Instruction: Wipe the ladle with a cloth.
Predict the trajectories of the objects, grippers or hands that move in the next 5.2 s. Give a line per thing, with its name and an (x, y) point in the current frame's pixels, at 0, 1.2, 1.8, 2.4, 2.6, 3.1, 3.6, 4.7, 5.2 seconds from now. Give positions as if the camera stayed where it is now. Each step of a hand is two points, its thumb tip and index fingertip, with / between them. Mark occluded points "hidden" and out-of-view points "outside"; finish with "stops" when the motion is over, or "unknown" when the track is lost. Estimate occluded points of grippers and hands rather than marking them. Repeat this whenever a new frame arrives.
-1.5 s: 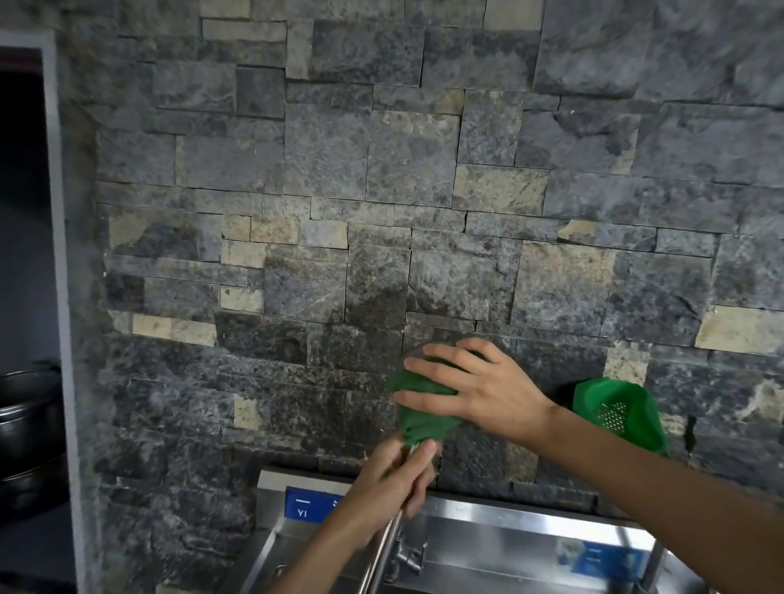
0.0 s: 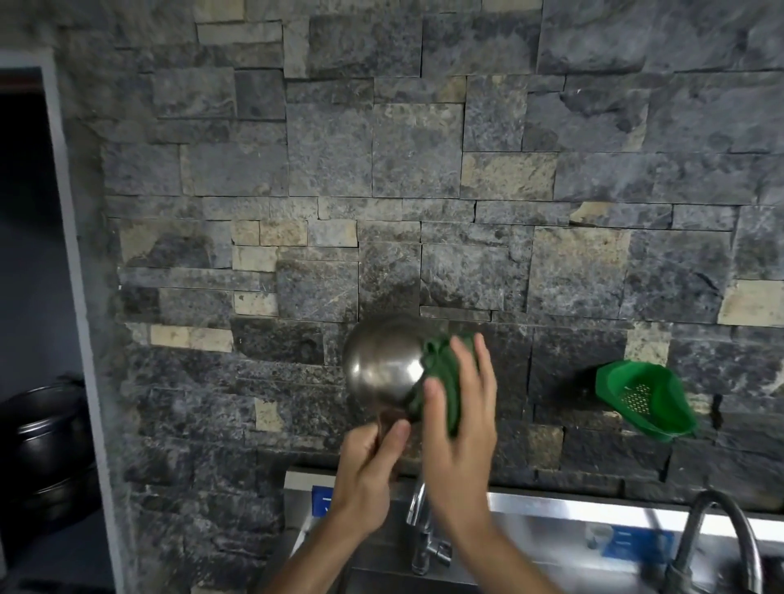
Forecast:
green cloth: (442, 377) (475, 412) (510, 355) (461, 309) (464, 319) (443, 353) (439, 327) (461, 302) (453, 340)
deep steel ladle with dark wooden grip: (387, 386) (424, 371) (388, 362) (413, 382) (404, 388) (416, 404) (423, 401) (426, 396) (446, 392)
left hand: (434, 435)/(426, 459) (403, 402)/(392, 389) (389, 380)/(392, 363) (404, 337)/(437, 341) (387, 341)/(421, 352) (382, 348)/(449, 389) (407, 343)/(461, 379) (402, 356)/(437, 373) (432, 367)/(472, 419)
right hand: (432, 378)/(443, 335) (522, 360)/(474, 345) (485, 357)/(531, 314) (422, 373)/(406, 321) (448, 388)/(422, 341) (435, 385)/(417, 342) (442, 367)/(426, 333) (456, 350)/(440, 318) (455, 367)/(448, 327)

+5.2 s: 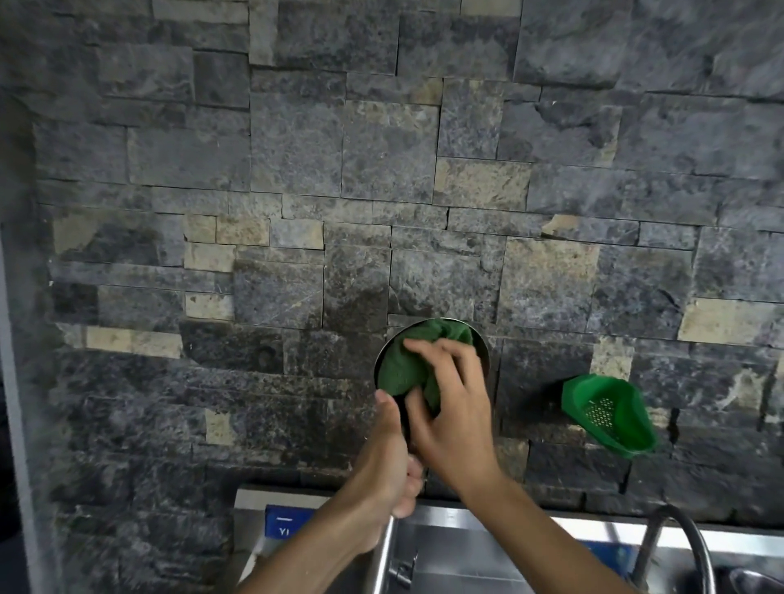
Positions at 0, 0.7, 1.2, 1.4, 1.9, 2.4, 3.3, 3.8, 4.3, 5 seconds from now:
green cloth: (416, 358) (538, 453) (487, 366) (535, 380) (486, 353) (542, 293) (464, 495) (455, 512) (423, 412) (402, 390)
deep steel ladle with dark wooden grip: (407, 416) (455, 464) (461, 471) (458, 453) (458, 437) (457, 363) (372, 509) (368, 539) (357, 488) (370, 484)
left hand: (392, 388)/(434, 445) (439, 428)/(469, 465) (447, 430)/(458, 462) (434, 409)/(470, 471) (437, 390)/(472, 435) (440, 306)/(456, 383) (348, 437)/(375, 532) (339, 465)/(368, 568) (326, 432)/(360, 527) (347, 430)/(374, 522)
right hand: (418, 387)/(412, 343) (558, 462)/(536, 429) (493, 366)/(473, 351) (536, 375)/(513, 359) (477, 356)/(465, 332) (528, 258)/(479, 266) (467, 413)/(419, 429) (448, 429)/(403, 448) (426, 380)/(397, 362) (416, 375)/(396, 350)

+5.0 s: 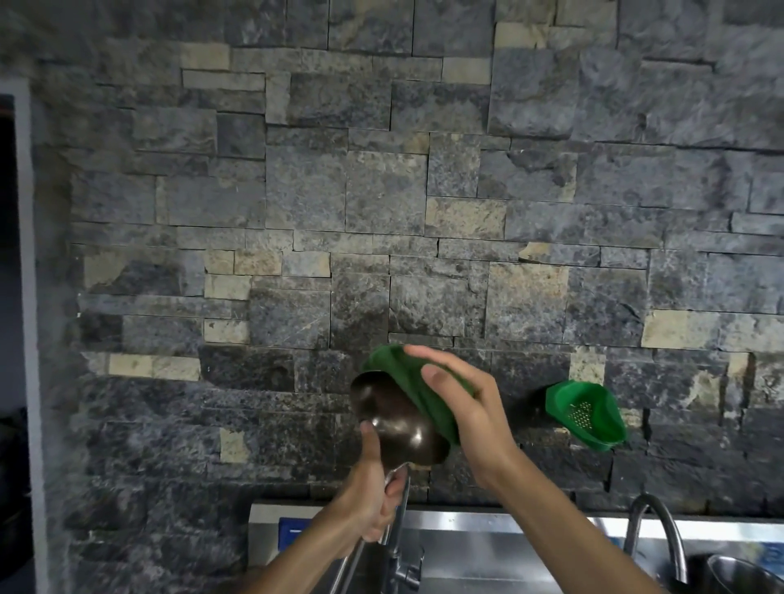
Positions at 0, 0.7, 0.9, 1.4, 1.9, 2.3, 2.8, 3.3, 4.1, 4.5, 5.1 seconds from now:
green cloth: (416, 380) (456, 396) (461, 472) (501, 589) outside outside outside outside outside outside outside
deep steel ladle with dark wooden grip: (392, 459) (416, 451) (412, 445) (467, 462) (559, 531) outside outside outside outside outside outside
left hand: (372, 418)/(396, 489) (403, 409)/(419, 478) (406, 403)/(420, 465) (452, 408)/(475, 468) (526, 463)/(571, 520) (625, 560)/outside outside outside outside outside outside
right hand: (426, 367)/(410, 351) (453, 371)/(423, 369) (472, 422)/(452, 407) (473, 545)/(481, 515) outside outside outside outside outside outside outside

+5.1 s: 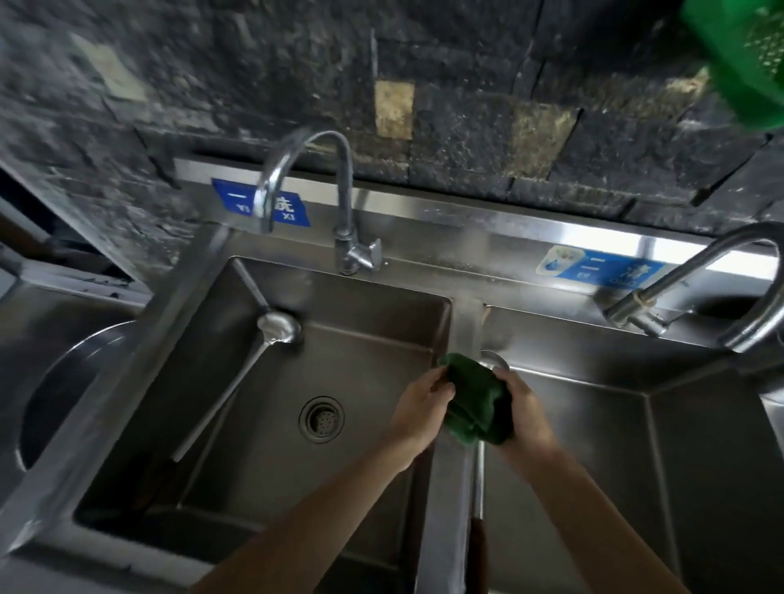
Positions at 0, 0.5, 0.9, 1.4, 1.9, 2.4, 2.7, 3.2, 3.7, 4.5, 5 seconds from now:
green cloth: (473, 399) (281, 428) (207, 451) (195, 427) (136, 484) (55, 446) outside hidden hidden hidden hidden
shallow steel ladle with brown wooden grip: (224, 398) (224, 398) (229, 402) (238, 397) (241, 380) (152, 324) outside outside hidden outside outside
left hand: (455, 387)/(464, 371) (248, 417)/(265, 422) (171, 483)/(162, 465) (199, 445)/(188, 464) (174, 495)/(184, 473) (88, 541)/(52, 586) outside unknown
right hand: (497, 370)/(462, 380) (280, 417)/(273, 411) (207, 447)/(208, 443) (191, 440)/(188, 408) (115, 505)/(118, 465) (52, 459)/(16, 451) outside unknown

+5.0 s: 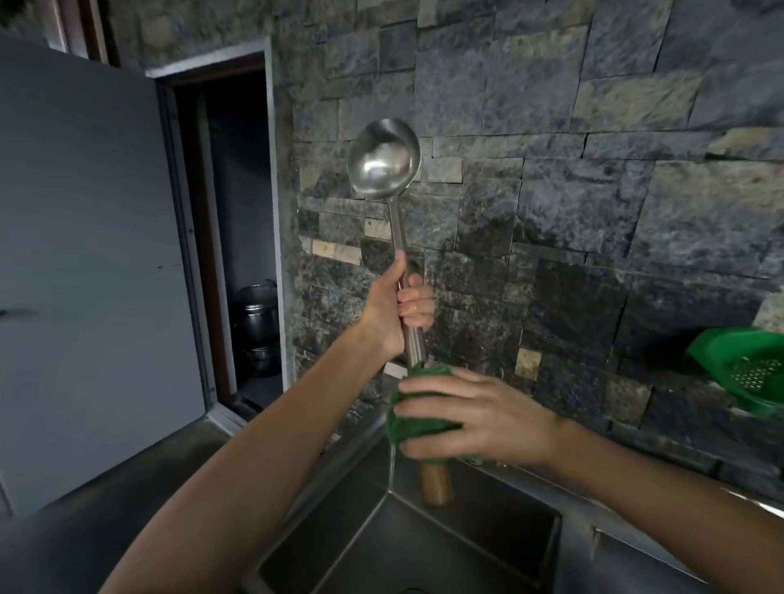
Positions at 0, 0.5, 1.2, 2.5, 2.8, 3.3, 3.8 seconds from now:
green cloth: (423, 413) (399, 482) (452, 392) (498, 279) (487, 278) (546, 250) (455, 285)
shallow steel ladle with brown wooden grip: (408, 306) (415, 344) (450, 368) (449, 349) (465, 336) (447, 345) (429, 342)
left hand: (404, 255)/(413, 287) (420, 304)/(418, 344) (408, 350)/(453, 420) (435, 381)/(417, 420) (452, 373)/(432, 415) (433, 385)/(418, 397) (422, 375)/(406, 376)
right hand: (419, 431)/(402, 434) (412, 503)/(383, 518) (462, 417)/(432, 394) (518, 287)/(518, 259) (493, 268)/(493, 243) (571, 235)/(575, 216) (468, 306)/(443, 288)

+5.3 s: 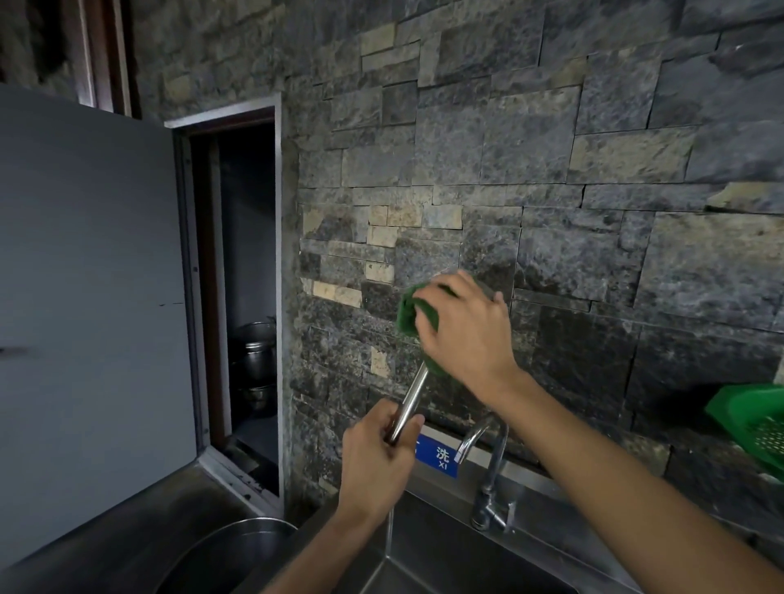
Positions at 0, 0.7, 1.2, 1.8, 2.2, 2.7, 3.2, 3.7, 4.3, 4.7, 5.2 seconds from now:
green cloth: (419, 315) (442, 320) (468, 365) (438, 430) (483, 394) (478, 412) (456, 431) (531, 507) outside outside outside
shallow steel ladle with brown wooden grip: (410, 398) (408, 407) (404, 408) (425, 448) (460, 426) (509, 354) (491, 333) (523, 359) outside outside outside
left hand: (419, 417)/(406, 439) (412, 426)/(401, 443) (414, 431)/(406, 454) (434, 497)/(435, 481) (407, 515)/(390, 531) (449, 480)/(435, 488) (423, 416)/(465, 466) (466, 456)/(483, 505) outside outside outside
right hand: (425, 309)/(422, 298) (427, 331)/(437, 302) (466, 321)/(445, 331) (423, 405)/(426, 401) (475, 367)/(482, 369) (465, 392)/(471, 392) (437, 424)/(448, 410) (513, 499)/(520, 482) outside outside outside

